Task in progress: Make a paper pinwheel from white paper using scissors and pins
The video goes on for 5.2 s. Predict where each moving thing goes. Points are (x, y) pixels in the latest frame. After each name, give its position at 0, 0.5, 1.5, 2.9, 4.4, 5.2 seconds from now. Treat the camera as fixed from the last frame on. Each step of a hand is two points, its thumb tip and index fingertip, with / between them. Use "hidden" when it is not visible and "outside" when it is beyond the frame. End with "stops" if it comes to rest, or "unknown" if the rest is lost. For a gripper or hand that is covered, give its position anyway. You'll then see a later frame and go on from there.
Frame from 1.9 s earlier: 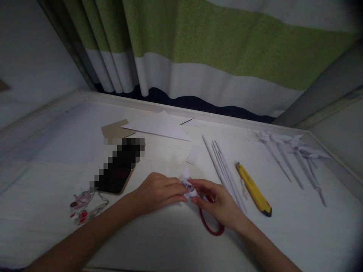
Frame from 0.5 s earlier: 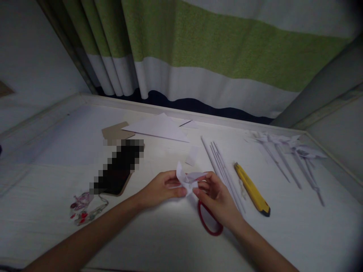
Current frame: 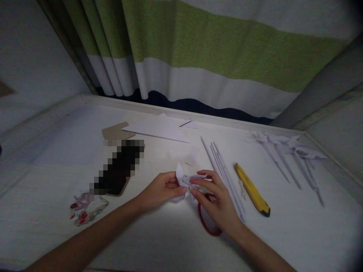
white paper pinwheel head: (187, 182) (188, 184) (188, 183) (212, 127) (207, 125) (216, 125)
left hand: (189, 192)/(192, 182) (189, 192)/(192, 182) (189, 192)/(192, 179) (215, 129)/(210, 120) (214, 128)/(204, 114) (230, 134)/(212, 111)
right hand: (195, 191)/(191, 181) (194, 191)/(193, 188) (195, 191)/(194, 190) (230, 125)/(214, 128) (220, 147)/(220, 145) (215, 141)/(214, 141)

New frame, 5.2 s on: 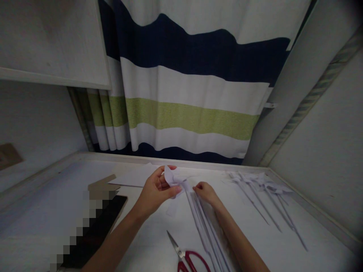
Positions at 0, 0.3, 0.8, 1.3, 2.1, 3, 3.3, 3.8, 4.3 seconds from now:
white paper pinwheel head: (176, 182) (183, 200) (181, 230) (182, 232) (181, 231) (181, 228) (182, 227) (180, 208) (180, 212)
rolled white paper stick: (213, 225) (217, 219) (211, 240) (213, 245) (212, 246) (210, 248) (210, 247) (212, 242) (212, 244)
left hand: (183, 189)/(175, 171) (184, 209)/(179, 181) (181, 233)/(175, 203) (181, 237)/(172, 206) (179, 235)/(171, 209) (177, 234)/(171, 206) (177, 231)/(171, 203) (180, 221)/(175, 190) (179, 221)/(175, 190)
right hand: (193, 187)/(194, 186) (199, 177)/(196, 175) (198, 220)/(192, 207) (200, 227)/(192, 211) (197, 226)/(192, 210) (198, 229)/(190, 210) (198, 230)/(189, 208) (197, 223)/(187, 206) (195, 226)/(187, 211)

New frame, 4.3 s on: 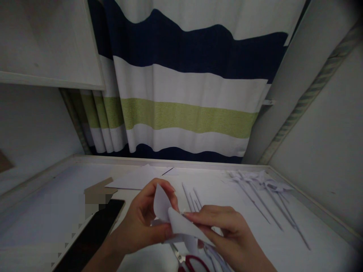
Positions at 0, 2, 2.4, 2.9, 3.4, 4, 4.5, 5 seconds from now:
white paper pinwheel head: (176, 221) (166, 237) (168, 185) (154, 167) (160, 166) (209, 164) (227, 181) (227, 179)
rolled white paper stick: (212, 251) hidden (199, 235) (188, 208) (188, 198) (229, 190) (252, 208) (247, 204)
left hand: (176, 231)/(171, 196) (176, 239)/(175, 223) (170, 189)/(168, 181) (153, 170)/(151, 166) (146, 164)/(151, 167) (102, 151)/(114, 152) (91, 153)/(99, 152) (54, 160)/(49, 160)

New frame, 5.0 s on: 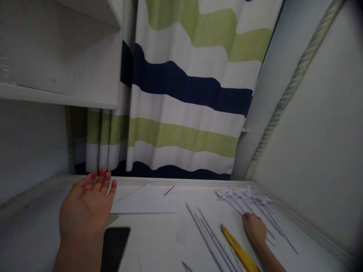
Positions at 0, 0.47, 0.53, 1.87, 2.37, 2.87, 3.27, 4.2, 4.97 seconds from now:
thin rolled white paper stick: (214, 243) (214, 243) (214, 243) (210, 241) (213, 241) (214, 232) (226, 246) outside outside
creased white paper sheet: (144, 201) (144, 201) (144, 201) (144, 201) (144, 201) (144, 201) (144, 201) (143, 204) (157, 187)
left hand: (94, 176)/(95, 176) (65, 188)/(62, 187) (65, 187)/(64, 185) outside outside (121, 192)/(121, 189) (119, 209)/(138, 214) (19, 220)/(45, 225) (142, 189)/(153, 194)
right hand: (242, 218)/(245, 216) (246, 228)/(250, 224) (247, 233)/(251, 228) (210, 242)/(212, 236) (210, 237)/(211, 232) (212, 236)/(214, 242) (217, 260)/(205, 246) (169, 209)/(170, 205) (189, 188)/(188, 187)

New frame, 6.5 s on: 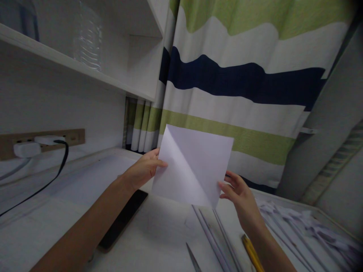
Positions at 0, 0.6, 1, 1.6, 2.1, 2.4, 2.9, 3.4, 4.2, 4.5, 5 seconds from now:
creased white paper sheet: (193, 166) (195, 190) (197, 190) (197, 180) (200, 206) (205, 199) (201, 198) (211, 237) (205, 232) stops
left hand: (170, 165)/(175, 152) (175, 176)/(180, 166) (171, 178)/(177, 170) (171, 175)/(177, 168) (165, 180)/(170, 179) (171, 163)/(181, 165) (177, 174)/(178, 160) (197, 195)/(201, 176) (207, 191)/(209, 191) (208, 194)/(206, 197) (208, 194)/(203, 193)
right hand: (221, 182)/(222, 173) (219, 187)/(215, 182) (224, 190)/(218, 184) (223, 193)/(222, 193) (233, 202)/(231, 201) (235, 197)/(232, 194) (248, 196)/(235, 180) (207, 213)/(201, 191) (217, 197)/(214, 188) (219, 199)/(217, 190) (220, 201)/(218, 192)

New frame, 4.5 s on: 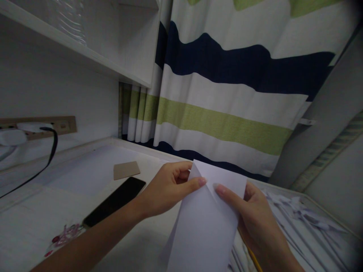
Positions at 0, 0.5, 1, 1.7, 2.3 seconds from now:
creased white paper sheet: (205, 219) (205, 220) (206, 221) (206, 222) (205, 241)
left hand: (206, 182)/(204, 185) (207, 182)/(201, 181) (206, 181)/(200, 182) (206, 181)/(208, 175) (207, 183)/(206, 178)

